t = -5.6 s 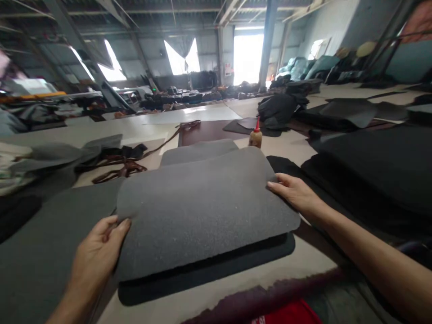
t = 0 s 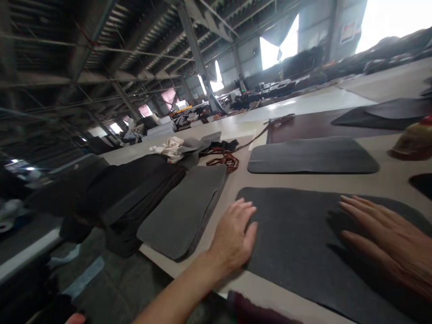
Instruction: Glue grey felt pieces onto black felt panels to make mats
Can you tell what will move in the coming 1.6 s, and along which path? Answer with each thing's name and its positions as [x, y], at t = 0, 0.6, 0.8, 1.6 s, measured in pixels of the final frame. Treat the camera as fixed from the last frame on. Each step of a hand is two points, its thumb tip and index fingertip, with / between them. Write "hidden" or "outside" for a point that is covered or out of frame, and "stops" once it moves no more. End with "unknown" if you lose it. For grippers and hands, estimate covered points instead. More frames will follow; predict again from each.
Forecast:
grey felt piece: [324, 245] [300, 238] stops
left hand: [252, 225]/[255, 211] [359, 243]/[348, 216] [356, 242]/[344, 214] [256, 213]/[252, 196]

